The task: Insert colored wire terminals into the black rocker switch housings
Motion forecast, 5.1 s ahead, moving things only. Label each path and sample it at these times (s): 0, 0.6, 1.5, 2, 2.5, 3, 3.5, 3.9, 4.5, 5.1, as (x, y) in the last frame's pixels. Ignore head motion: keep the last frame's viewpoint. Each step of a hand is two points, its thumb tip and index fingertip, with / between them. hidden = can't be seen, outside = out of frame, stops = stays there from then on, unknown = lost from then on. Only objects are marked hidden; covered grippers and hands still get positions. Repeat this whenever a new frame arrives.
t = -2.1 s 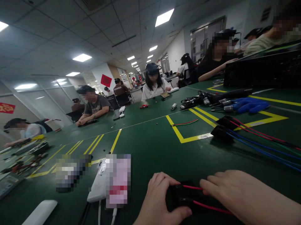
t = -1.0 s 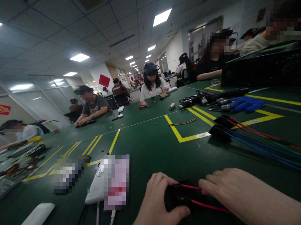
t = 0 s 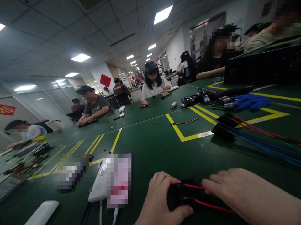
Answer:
short red wire with terminal: (200, 187) (200, 187) (204, 188) (207, 189) (207, 186) (207, 186) (207, 185) (209, 188) (209, 184) (207, 184)
left hand: (187, 213)/(180, 188) (184, 213)/(180, 188) (188, 213)/(184, 189) (193, 214)/(185, 189) (195, 214)/(185, 187) (197, 216)/(185, 188) (198, 218)/(185, 189) stops
right hand: (222, 186)/(203, 191) (217, 184)/(201, 189) (217, 187)/(212, 196) (224, 190)/(213, 196) (226, 188)/(213, 195) (229, 187)/(209, 192) (232, 186)/(210, 193) (234, 189)/(213, 195) (225, 189)/(212, 194) (228, 186)/(211, 192)

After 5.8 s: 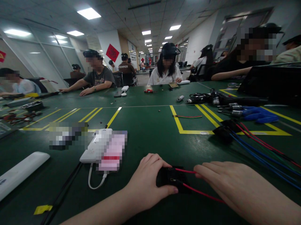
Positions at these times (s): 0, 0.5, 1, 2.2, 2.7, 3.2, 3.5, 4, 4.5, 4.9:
short red wire with terminal: (193, 172) (193, 172) (193, 172) (193, 174) (194, 172) (194, 164) (195, 159) (188, 167) stops
right hand: (215, 178)/(193, 177) (213, 178)/(193, 178) (209, 176)/(194, 181) (215, 179)/(195, 178) (215, 177)/(195, 177) unknown

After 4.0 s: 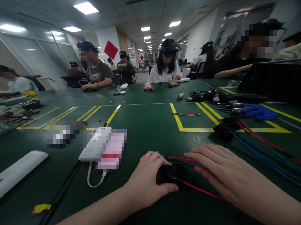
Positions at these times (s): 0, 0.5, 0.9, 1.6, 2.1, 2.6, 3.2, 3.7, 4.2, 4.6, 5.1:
short red wire with terminal: (201, 191) (198, 186) (199, 185) (199, 187) (199, 185) (199, 183) (199, 185) (199, 183) stops
right hand: (198, 162)/(184, 159) (201, 185)/(198, 194) (209, 189)/(199, 196) (212, 188)/(201, 195) unknown

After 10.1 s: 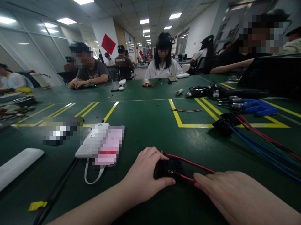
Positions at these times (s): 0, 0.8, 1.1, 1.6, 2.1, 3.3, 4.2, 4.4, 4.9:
short red wire with terminal: (196, 181) (196, 176) (195, 183) (196, 183) (196, 177) (196, 180) (197, 180) (195, 184) (194, 158)
right hand: (208, 183)/(195, 187) (214, 181)/(197, 184) (213, 189)/(196, 193) (213, 187)/(196, 190) (216, 184)/(197, 184) (213, 185)/(194, 187) (212, 185)/(196, 189) (208, 189)/(193, 192) (202, 160)/(192, 160)

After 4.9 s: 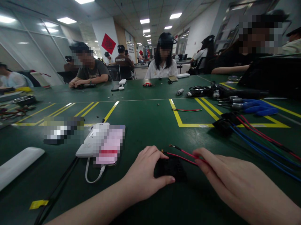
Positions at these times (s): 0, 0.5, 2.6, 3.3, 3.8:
black rocker switch housing: (170, 169) (172, 175) (163, 118) stops
short red wire with terminal: (188, 160) (185, 159) (161, 124) stops
short red wire with terminal: (195, 157) (187, 158) (163, 123) stops
black rocker switch with blue wires: (223, 126) (223, 126) hidden (168, 172) (166, 165)
left hand: (172, 182)/(168, 163) (176, 190)/(172, 167) (155, 153)/(155, 138) (180, 190)/(173, 165) (174, 176)/(168, 159)
right hand: (203, 159)/(192, 159) (192, 160)/(181, 160) unknown

